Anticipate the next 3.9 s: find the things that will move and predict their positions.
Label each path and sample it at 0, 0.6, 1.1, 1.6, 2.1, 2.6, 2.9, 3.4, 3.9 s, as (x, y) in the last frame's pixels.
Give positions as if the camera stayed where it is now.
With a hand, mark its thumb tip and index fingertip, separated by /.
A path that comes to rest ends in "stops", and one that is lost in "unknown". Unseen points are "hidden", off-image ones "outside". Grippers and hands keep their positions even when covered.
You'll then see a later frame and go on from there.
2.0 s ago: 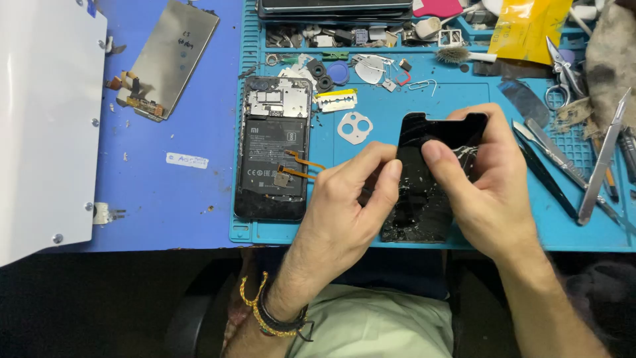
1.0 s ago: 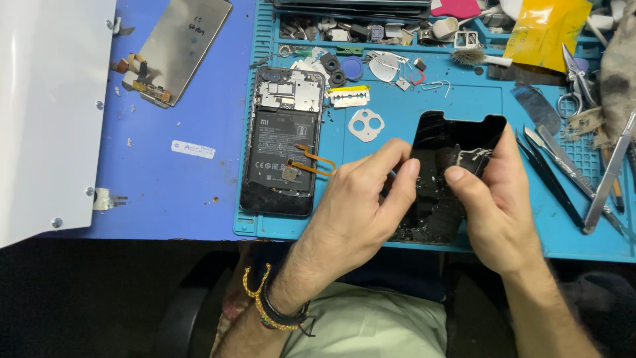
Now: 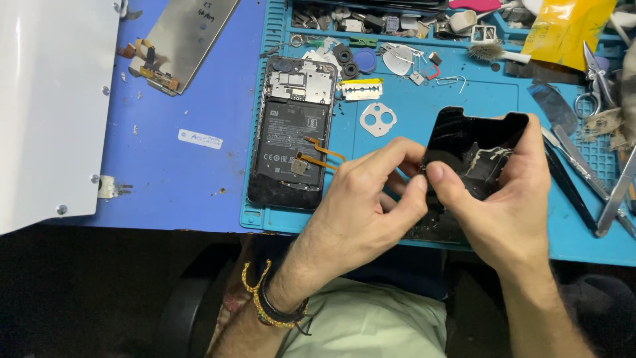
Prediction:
left hand: (424, 185)/(424, 178) (415, 181)/(429, 167) (419, 177)/(426, 164) (415, 174)/(426, 182) (413, 192)/(432, 162) (416, 197)/(436, 165) (410, 187)/(433, 166) (415, 200)/(436, 166) (421, 192)/(434, 163)
right hand: (434, 163)/(475, 131) (426, 160)/(482, 136) (449, 190)/(490, 137) (425, 179)/(483, 137) (425, 171)/(484, 134) (434, 165)/(478, 125) (427, 181)/(480, 139) (431, 164)/(479, 131) (453, 192)/(482, 128)

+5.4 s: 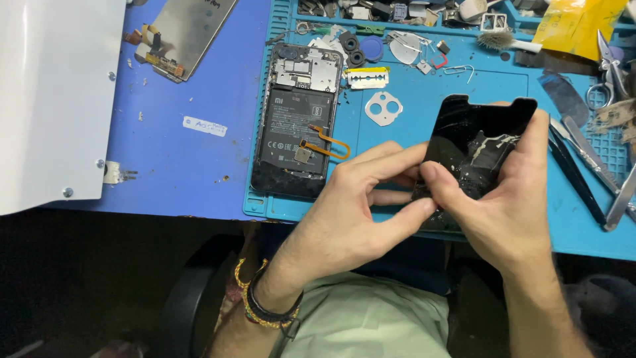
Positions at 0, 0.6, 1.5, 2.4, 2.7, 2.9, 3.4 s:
left hand: (433, 204)/(448, 151) (419, 186)/(443, 155) (429, 181)/(446, 159) (424, 179)/(446, 158) (433, 221)/(449, 152) (422, 173)/(441, 167) (443, 222)/(454, 155)
right hand: (428, 161)/(486, 129) (432, 159)/(485, 128) (424, 183)/(484, 129) (438, 192)/(485, 125) (428, 175)/(485, 132) (426, 188)/(480, 135) (429, 182)/(482, 126)

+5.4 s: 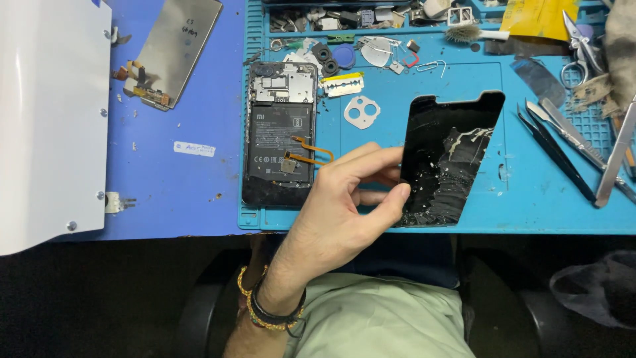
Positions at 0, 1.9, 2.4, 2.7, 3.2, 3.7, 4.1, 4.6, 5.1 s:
left hand: (404, 190)/(420, 162) (402, 190)/(419, 161) (405, 194)/(423, 167) (405, 193)/(421, 163) (406, 174)/(421, 154) (414, 217)/(423, 149) (399, 203)/(419, 154) (400, 190)/(417, 163) (411, 194)/(420, 169)

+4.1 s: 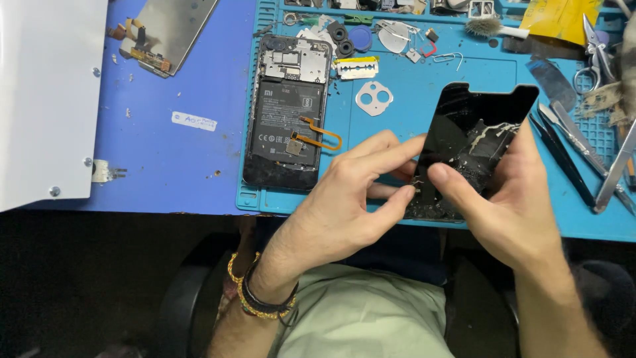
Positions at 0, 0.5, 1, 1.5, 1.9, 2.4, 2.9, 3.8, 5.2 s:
left hand: (410, 189)/(436, 140) (414, 175)/(432, 149) (426, 178)/(435, 155) (430, 202)/(434, 154) (427, 168)/(432, 157) (446, 148)/(440, 111) (478, 133)/(475, 115) (487, 102)/(478, 122) (491, 120)/(478, 109)
right hand: (435, 167)/(464, 114) (428, 191)/(472, 104) (421, 182)/(467, 121) (419, 182)/(471, 120) (525, 108)/(509, 88) (487, 131)/(490, 108) (492, 103)/(497, 139) (491, 129)/(482, 102) (510, 139)/(476, 93)

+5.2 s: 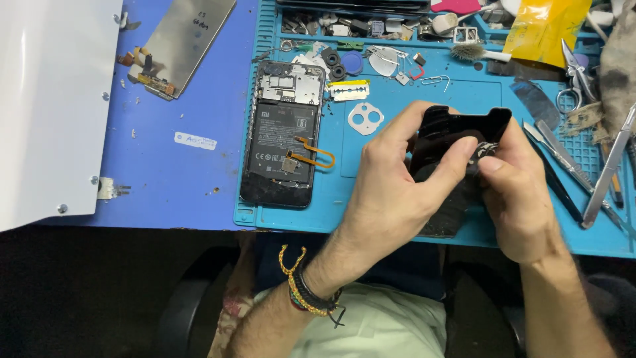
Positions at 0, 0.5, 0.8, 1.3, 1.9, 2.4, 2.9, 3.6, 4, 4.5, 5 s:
left hand: (467, 143)/(456, 132) (466, 142)/(457, 147) (456, 159)/(460, 133) (456, 147)/(456, 135) (453, 146)/(455, 130) (451, 139)/(456, 132) (451, 140)/(459, 140) (463, 149)/(459, 129) (468, 148)/(465, 128) (473, 155)/(460, 128) (476, 154)/(462, 126)
right hand: (488, 160)/(458, 115) (478, 158)/(458, 116) (474, 139)/(452, 131) (492, 142)/(450, 111) (489, 153)/(450, 117) (476, 163)/(454, 111) (479, 149)/(449, 119) (485, 158)/(454, 120) (493, 144)/(462, 123) (495, 139)/(496, 172) (496, 131)/(496, 160)

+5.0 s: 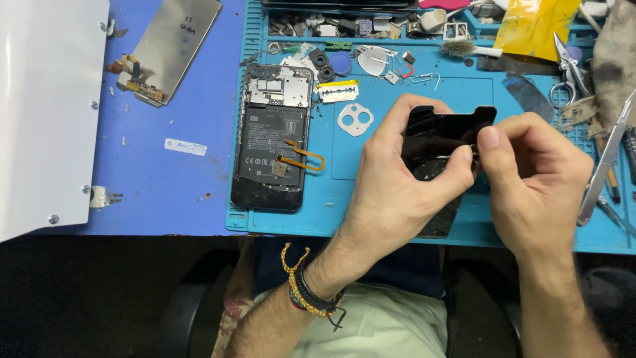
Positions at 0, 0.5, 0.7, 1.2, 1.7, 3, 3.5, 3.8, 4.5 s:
left hand: (464, 153)/(449, 124) (474, 153)/(452, 124) (484, 150)/(452, 128) (468, 154)/(451, 127) (460, 158)/(448, 124) (460, 155)/(449, 126) (454, 159)/(442, 121) (454, 142)/(444, 135) (463, 153)/(441, 126)
right hand: (487, 128)/(488, 157) (511, 134)/(487, 160) (486, 139)/(486, 157) (486, 132)/(484, 157) (486, 134)/(488, 152) (492, 136)/(486, 167) (486, 107)/(485, 140) (481, 162)/(482, 140) (493, 164)/(487, 140)

